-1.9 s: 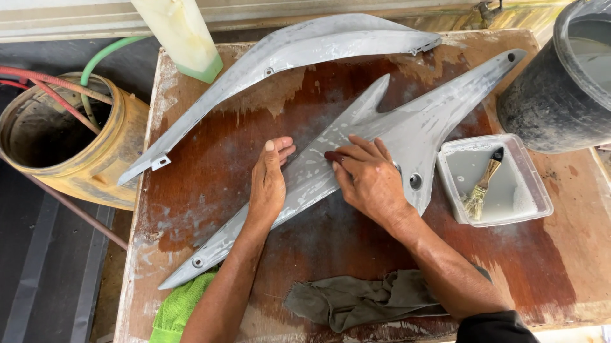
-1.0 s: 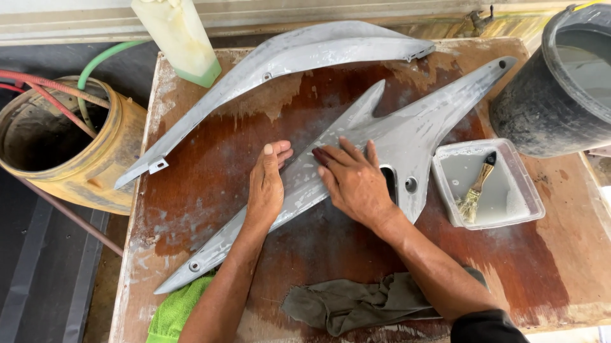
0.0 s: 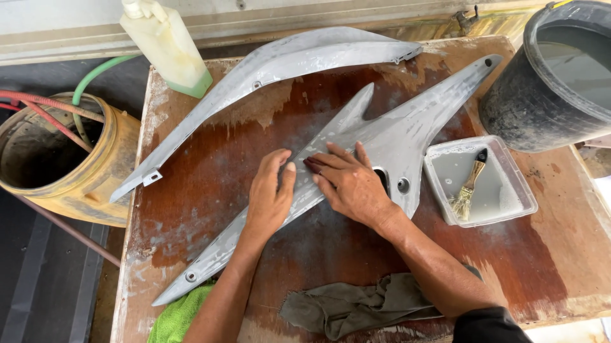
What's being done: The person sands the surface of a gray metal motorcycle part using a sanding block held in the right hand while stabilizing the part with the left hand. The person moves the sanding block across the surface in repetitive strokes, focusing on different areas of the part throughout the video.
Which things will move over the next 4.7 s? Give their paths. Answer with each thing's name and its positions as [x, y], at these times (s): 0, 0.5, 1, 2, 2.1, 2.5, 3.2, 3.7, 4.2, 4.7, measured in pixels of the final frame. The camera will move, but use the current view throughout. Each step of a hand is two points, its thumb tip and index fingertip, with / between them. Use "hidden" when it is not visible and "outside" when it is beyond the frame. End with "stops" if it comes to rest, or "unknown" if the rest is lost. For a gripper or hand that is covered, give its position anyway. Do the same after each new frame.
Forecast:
gray forked motorcycle panel: [346, 145] [345, 142] [345, 141] [342, 140] [344, 141] [344, 139] [346, 139] [349, 142] [345, 149] [329, 160]
dark red sanding block: [313, 165] [324, 153] [330, 146] [319, 157] [328, 148] [330, 149] [339, 144] [361, 127] stops
left hand: [288, 162]/[290, 150] [318, 183]/[298, 157] [323, 186]/[300, 156] [316, 179]/[300, 156] [316, 179]/[300, 155] [315, 178]/[300, 155] [314, 179]/[301, 154] [331, 197]/[311, 156] [312, 206]/[293, 153] [287, 218]/[271, 162]
right hand: [315, 177]/[311, 170] [325, 165]/[322, 159] [331, 153]/[331, 153] [321, 166]/[321, 163] [331, 155]/[333, 158] [332, 157]/[338, 161] [339, 155]/[341, 157] [359, 135]/[358, 134] [360, 139]/[355, 138] [363, 141]/[359, 140]

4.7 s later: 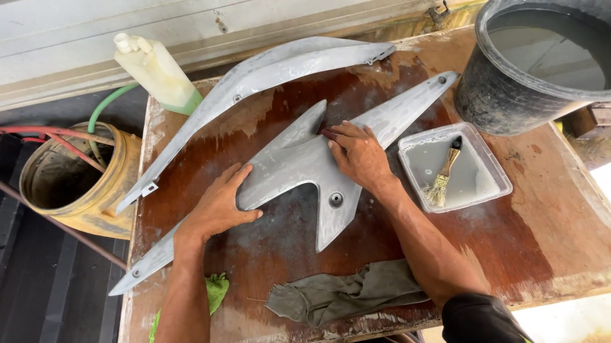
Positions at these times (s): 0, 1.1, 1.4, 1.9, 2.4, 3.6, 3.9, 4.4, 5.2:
dark red sanding block: [329, 133] [332, 137] [338, 134] [319, 141] [330, 131] [356, 121] [354, 124] [340, 132] [329, 138]
left hand: [262, 217]/[248, 167] [300, 171]/[292, 148] stops
right hand: [331, 143]/[329, 142] [331, 147]/[329, 141] [337, 142]/[337, 145] [320, 147]/[319, 145] [330, 138]/[334, 143] [355, 130]/[357, 132] [353, 136]/[352, 133] [337, 140]/[338, 141] [328, 148]/[327, 145]

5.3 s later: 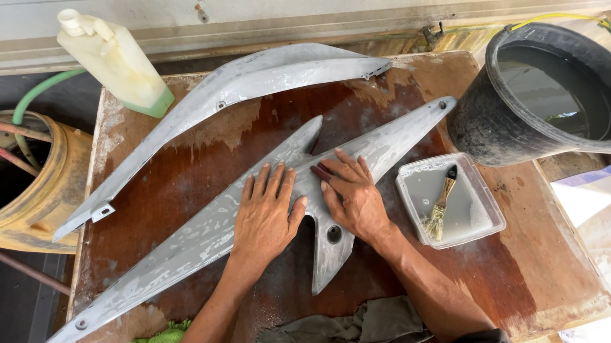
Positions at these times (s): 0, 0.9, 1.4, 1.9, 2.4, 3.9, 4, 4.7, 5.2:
gray forked motorcycle panel: [299, 182] [299, 182] [299, 184] [297, 184] [296, 185] [300, 183] [301, 184] [282, 190] [282, 190]
dark red sanding block: [321, 172] [342, 158] [331, 164] [299, 180] [315, 165] [339, 155] [341, 155] hidden hidden
left hand: [304, 198]/[290, 171] [304, 198]/[292, 173] [281, 193]/[282, 175] [279, 193]/[279, 172] [278, 194]/[278, 172] [306, 198]/[299, 173] [306, 200]/[297, 174] [428, 207]/[427, 177] [423, 207]/[416, 198]
right hand: [324, 183]/[318, 179] [343, 169]/[341, 165] [331, 175]/[328, 168] [303, 191]/[298, 188] [316, 176]/[316, 177] [337, 164]/[337, 162] [339, 163]/[337, 160] [434, 197]/[431, 189] [433, 200]/[428, 185]

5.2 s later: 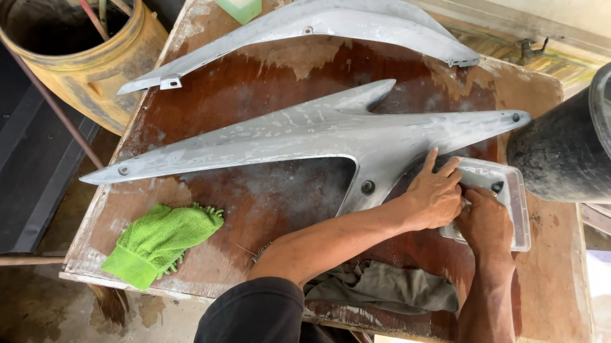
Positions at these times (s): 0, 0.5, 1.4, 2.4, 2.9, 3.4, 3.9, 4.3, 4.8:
gray forked motorcycle panel: [336, 134] [336, 134] [316, 144] stops
dark red sanding block: hidden [426, 149] [334, 131] [331, 136] [340, 132] [314, 140] [312, 139] stops
left hand: [449, 209]/[444, 199] [359, 142]/[365, 123] [295, 124]/[291, 122] stops
right hand: [461, 206]/[461, 191] [427, 162]/[423, 167] [332, 137]/[332, 143] [328, 141]/[328, 149] [337, 138]/[339, 147] [312, 146]/[311, 147] [309, 146]/[309, 148] [311, 146]/[311, 146] [306, 150]/[303, 145]

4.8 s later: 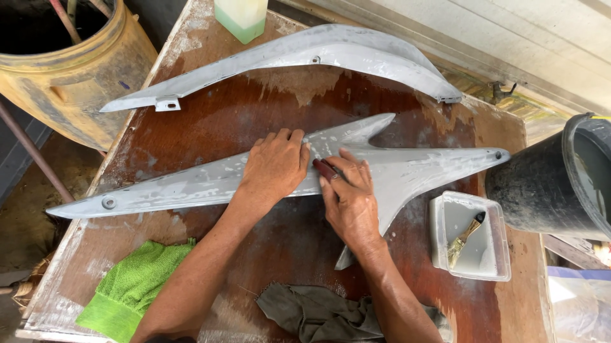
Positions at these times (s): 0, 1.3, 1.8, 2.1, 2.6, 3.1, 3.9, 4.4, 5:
gray forked motorcycle panel: [325, 171] [331, 167] [331, 168] [330, 168] [333, 167] [349, 163] [361, 163] [359, 161] [352, 156]
dark red sanding block: [324, 170] [358, 158] [339, 155] [329, 154] [340, 157] [381, 157] [385, 162] [382, 163] [336, 177]
left hand: [305, 146]/[297, 142] [305, 145]/[298, 137] [305, 146]/[299, 136] [306, 144]/[299, 136] [306, 147]/[300, 136] [311, 147]/[301, 134] [334, 150]/[322, 132] [327, 144]/[320, 130] [321, 141]/[318, 132]
right hand: [321, 179]/[317, 173] [352, 166]/[354, 174] [335, 163]/[337, 171] [326, 163]/[327, 170] [339, 165]/[337, 174] [379, 165]/[376, 175] [385, 171]/[378, 173] [380, 174]/[378, 157] [325, 195]/[333, 169]

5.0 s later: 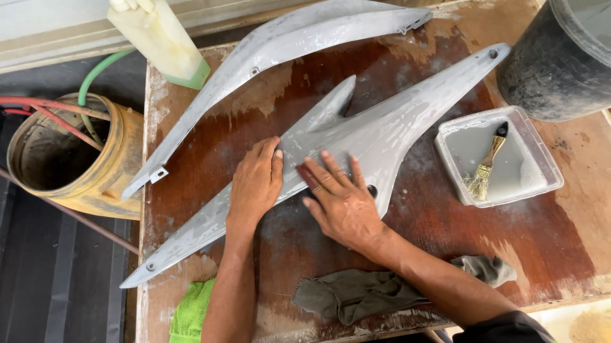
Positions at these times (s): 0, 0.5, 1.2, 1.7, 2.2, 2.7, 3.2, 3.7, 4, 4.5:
gray forked motorcycle panel: [318, 147] [316, 149] [316, 149] [316, 148] [308, 148] [303, 149] [300, 149] [293, 150] [282, 155] [301, 163]
dark red sanding block: [307, 176] [301, 185] [351, 168] [354, 185] [350, 183] [336, 167] [321, 154] [324, 155] [330, 159] [356, 137]
left hand: [277, 152]/[278, 141] [276, 154]/[277, 142] [278, 152]/[277, 140] [312, 161]/[300, 139] [309, 159]/[295, 138] [296, 164]/[280, 139] [253, 158]/[250, 159] [239, 157]/[229, 151] [225, 164]/[207, 154] [240, 176]/[213, 162]
right hand: [304, 198]/[302, 170] [296, 216]/[294, 177] [342, 195]/[350, 170] [351, 206]/[350, 178] [348, 205]/[345, 177] [333, 190]/[332, 164] [315, 177]/[323, 164] [318, 183]/[317, 152] [321, 185]/[318, 152] [342, 166]/[345, 129]

